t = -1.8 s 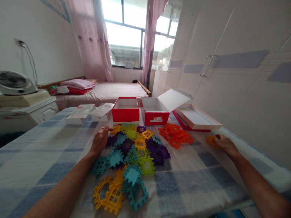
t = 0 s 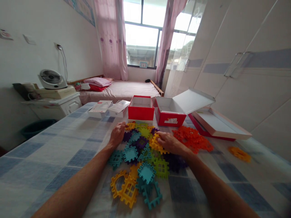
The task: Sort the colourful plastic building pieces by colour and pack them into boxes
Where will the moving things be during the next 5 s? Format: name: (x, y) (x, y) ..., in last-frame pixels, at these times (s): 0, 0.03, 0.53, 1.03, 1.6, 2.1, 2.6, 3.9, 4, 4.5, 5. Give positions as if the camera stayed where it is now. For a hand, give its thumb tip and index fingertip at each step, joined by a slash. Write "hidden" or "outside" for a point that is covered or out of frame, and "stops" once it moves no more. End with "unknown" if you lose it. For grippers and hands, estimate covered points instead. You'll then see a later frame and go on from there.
bunch of yellow plastic pieces: (156, 144) (157, 144) (155, 145) (154, 145) (195, 135) hidden hidden (242, 154) stops
bunch of yellow plastic pieces: (152, 140) (152, 140) (152, 140) (152, 140) (152, 140) (152, 140) (152, 140) (158, 130) (158, 128) (149, 127) (152, 129)
right hand: (159, 138)/(158, 141) (158, 139)/(157, 142) (155, 143)/(154, 141) (155, 142)/(153, 140) (193, 131)/(189, 132) unknown

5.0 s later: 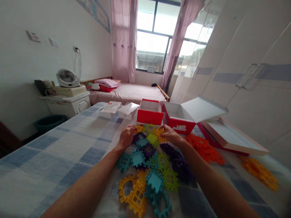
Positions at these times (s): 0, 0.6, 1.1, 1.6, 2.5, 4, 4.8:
bunch of yellow plastic pieces: (161, 134) (202, 144) (252, 164) (255, 168) hidden hidden hidden
bunch of yellow window pieces: (134, 192) (134, 192) (134, 192) (134, 192) (134, 192) (134, 196) (138, 181)
right hand: (161, 136)/(158, 131) (205, 145)/(202, 138) (253, 162)/(254, 159) (214, 148)/(210, 143) (141, 130)/(144, 126) (137, 213)/(138, 172) (145, 186)/(143, 175)

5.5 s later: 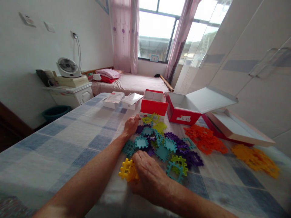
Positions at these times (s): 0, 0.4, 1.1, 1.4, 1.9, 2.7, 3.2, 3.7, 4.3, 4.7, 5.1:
bunch of yellow window pieces: (129, 170) (128, 176) (267, 160) (263, 160) (270, 166) stops
bunch of purple plastic pieces: (176, 142) (176, 142) (176, 142) (176, 142) (176, 142) (171, 136) (186, 144) (181, 150) (217, 160) (244, 174) (249, 182)
right hand: (135, 179)/(131, 168) (134, 186)/(129, 174) (261, 157)/(273, 160) (258, 154)/(273, 154) (195, 154)/(191, 138) (173, 139)/(171, 137) (193, 147)/(190, 144) (183, 154)/(182, 145) (225, 163)/(220, 162) (249, 175)/(245, 171) (201, 166)/(197, 156)

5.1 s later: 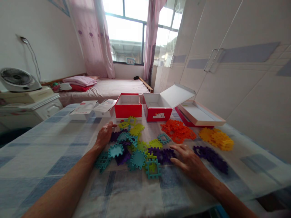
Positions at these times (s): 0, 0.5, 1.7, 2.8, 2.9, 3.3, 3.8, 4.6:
bunch of purple plastic pieces: (164, 156) (158, 152) (152, 149) (201, 153) stops
bunch of teal plastic pieces: (164, 139) (164, 139) (164, 139) (164, 139) (162, 140) (166, 130) (130, 141) (124, 133)
right hand: (175, 157)/(171, 148) (162, 153)/(163, 154) (152, 149)/(151, 151) (169, 143)/(159, 134) (169, 142)/(158, 135) (168, 136)/(161, 125) (130, 146)/(127, 134) (124, 134)/(125, 135)

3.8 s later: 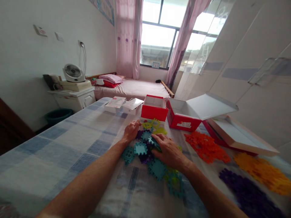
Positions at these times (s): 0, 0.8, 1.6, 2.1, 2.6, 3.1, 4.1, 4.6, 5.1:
bunch of teal plastic pieces: (154, 143) (149, 134) (145, 145) (143, 143) (149, 136) (166, 135) (186, 163) (180, 159) (179, 168)
right hand: (154, 149)/(152, 136) (149, 135)/(150, 136) (145, 147)/(145, 143) (143, 146)/(143, 143) (151, 134)/(150, 135) (170, 134)/(167, 132) (186, 162)/(186, 161) (184, 164)/(181, 157) (147, 163)/(149, 148)

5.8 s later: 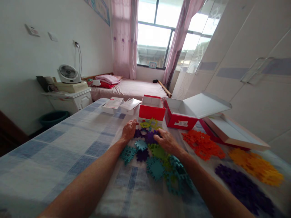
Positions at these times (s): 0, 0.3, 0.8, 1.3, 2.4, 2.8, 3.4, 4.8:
bunch of purple plastic pieces: (151, 137) (151, 139) (218, 164) (224, 180) (219, 177) stops
bunch of purple plastic pieces: (140, 133) (140, 133) (140, 133) (140, 133) (143, 129) (137, 131) (144, 147) (199, 152)
left hand: (136, 119)/(139, 125) (136, 119)/(139, 125) (136, 120)/(139, 125) (136, 119)/(139, 125) (131, 117)/(137, 122) (130, 117)/(136, 122) (130, 117)/(136, 121) (132, 118)/(137, 123)
right hand: (156, 136)/(157, 138) (153, 139)/(152, 134) (218, 161)/(213, 148) (220, 169)/(216, 158) (146, 127)/(145, 128) (136, 137)/(137, 130) (149, 149)/(142, 145) (200, 152)/(196, 139)

